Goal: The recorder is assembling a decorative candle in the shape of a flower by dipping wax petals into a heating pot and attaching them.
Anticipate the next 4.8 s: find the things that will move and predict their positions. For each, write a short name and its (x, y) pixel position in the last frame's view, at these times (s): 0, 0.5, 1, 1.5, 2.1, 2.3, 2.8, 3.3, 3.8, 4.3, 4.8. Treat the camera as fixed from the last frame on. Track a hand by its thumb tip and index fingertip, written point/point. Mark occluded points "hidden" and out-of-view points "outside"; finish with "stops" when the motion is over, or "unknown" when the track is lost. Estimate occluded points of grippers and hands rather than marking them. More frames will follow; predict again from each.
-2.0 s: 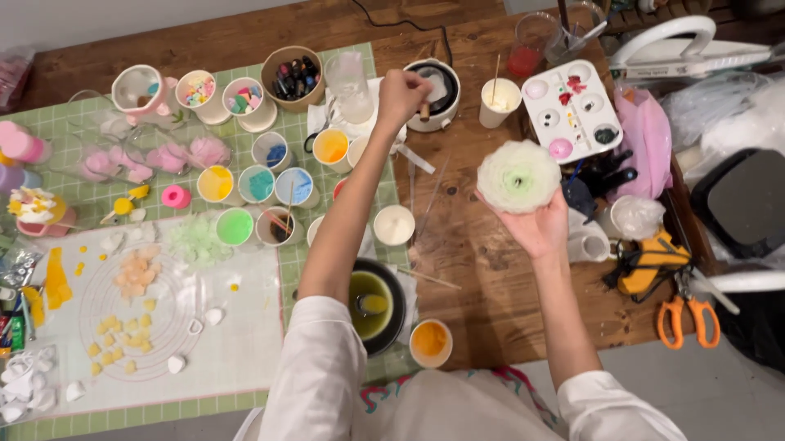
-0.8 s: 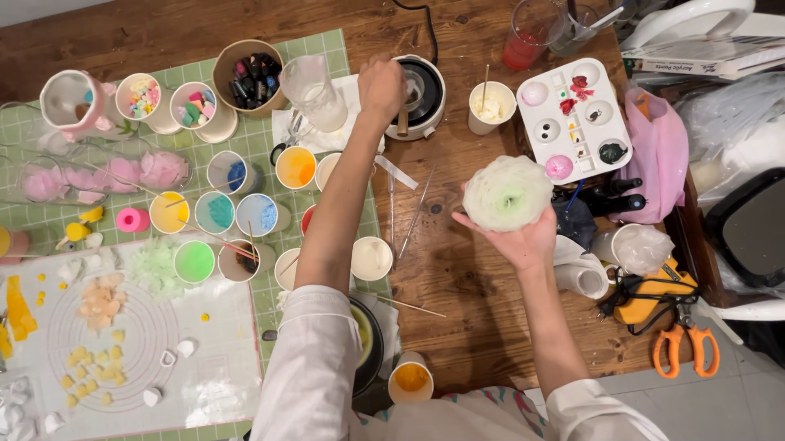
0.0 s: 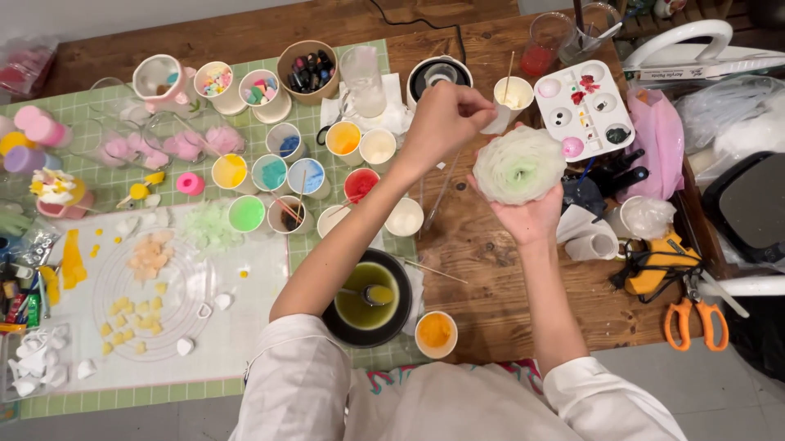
translucent white wax petal: (497, 119) (514, 144) hidden hidden hidden hidden hidden hidden hidden hidden hidden
left hand: (491, 112)/(489, 106) (506, 144)/(508, 137) (506, 146)/(507, 143) (494, 146)/(495, 145) (487, 145)/(489, 141) (483, 141)/(490, 140) (471, 144)/(479, 141) (472, 146)/(479, 143) (475, 143)/(485, 135) (488, 153)/(492, 147) (490, 152)/(495, 149)
right hand: (550, 152)/(521, 127) (561, 173)/(523, 149) (554, 172)/(514, 150) (543, 169)/(505, 148) (544, 166)/(497, 150) (546, 165)/(498, 148) (544, 163)/(496, 147) (544, 164)/(497, 147) (549, 163)/(505, 147) stops

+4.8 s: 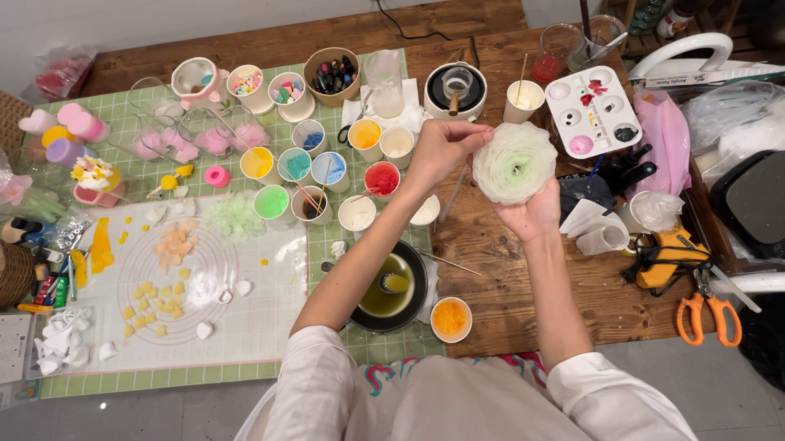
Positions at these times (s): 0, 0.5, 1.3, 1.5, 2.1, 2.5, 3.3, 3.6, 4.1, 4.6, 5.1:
white and green wax flower: (514, 163) (501, 163) (496, 167) (496, 168) (500, 168) (502, 167) (514, 164) (523, 160) (542, 153) (547, 151) (589, 140)
translucent white wax petal: hidden hidden hidden hidden hidden hidden hidden hidden (506, 151) (507, 151) (494, 120)
left hand: (489, 134)/(493, 132) (489, 134)/(490, 131) (487, 158)/(485, 136) (487, 159)/(488, 138) (492, 173)/(492, 140) (494, 172)/(494, 148) (482, 134)/(486, 131) (478, 116)/(476, 123) (503, 150)/(503, 142) (502, 160)/(500, 146) (482, 122)/(485, 111)
right hand: (540, 149)/(503, 135) (540, 146)/(502, 133) (544, 148)/(497, 137) (544, 148)/(497, 137) (549, 147)/(499, 138) (550, 147)/(500, 138) (563, 147)/(517, 131) (560, 146)/(521, 128) (562, 148)/(531, 129) (566, 148)/(528, 125) (600, 137)/(580, 114)

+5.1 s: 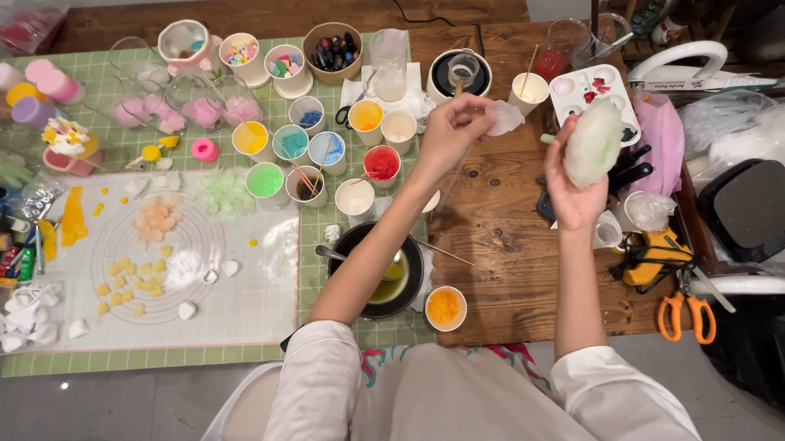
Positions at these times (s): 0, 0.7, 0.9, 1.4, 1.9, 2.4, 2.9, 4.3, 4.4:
white and green wax flower: (592, 143) (541, 148) (533, 151) (524, 153) (505, 164) (507, 164) (508, 163) (515, 159) (515, 159)
translucent white wax petal: (504, 118) (487, 115) (494, 118) (489, 120) (495, 122) (497, 128) hidden hidden hidden
left hand: (492, 118)/(495, 107) (475, 105)/(483, 111) (482, 110)/(491, 114) (480, 111)/(484, 115) (495, 112)/(498, 105) (503, 123)/(507, 118) (503, 121)/(508, 123) stops
right hand: (603, 141)/(586, 117) (590, 135)/(539, 111) (579, 134)/(530, 114) (578, 136)/(524, 115) (555, 140)/(501, 134) (555, 138)/(501, 132) (556, 137)/(502, 130) (566, 135)/(510, 127) (565, 135)/(511, 128)

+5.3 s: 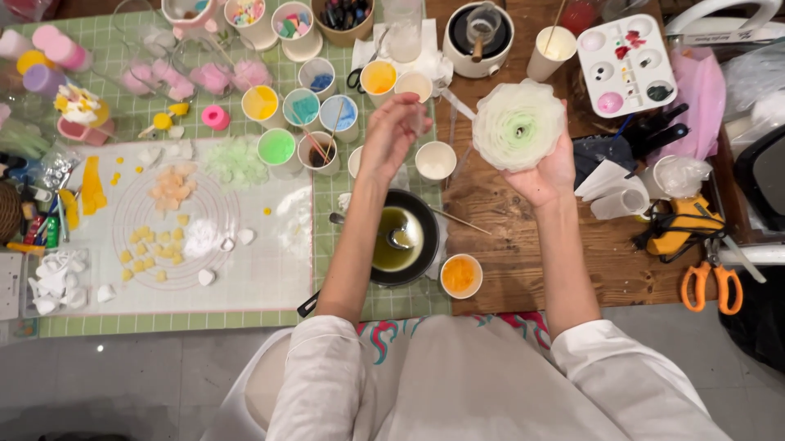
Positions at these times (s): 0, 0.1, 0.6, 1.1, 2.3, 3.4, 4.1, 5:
white and green wax flower: (519, 125) (515, 127) (512, 141) (497, 148) (463, 142) (406, 169) (431, 167) (488, 130)
left hand: (409, 107)/(415, 94) (421, 119)/(429, 101) (453, 143)/(472, 123) (441, 148)/(458, 131) (432, 137)/(444, 127) (402, 142)/(423, 121) (419, 124)/(441, 123) (472, 98)/(485, 96)
right hand: (565, 101)/(510, 89) (552, 105)/(503, 93) (543, 123)/(500, 107) (535, 132)/(490, 116) (499, 133)/(470, 112) (431, 185)/(431, 132) (469, 185)/(460, 129) (556, 132)/(498, 103)

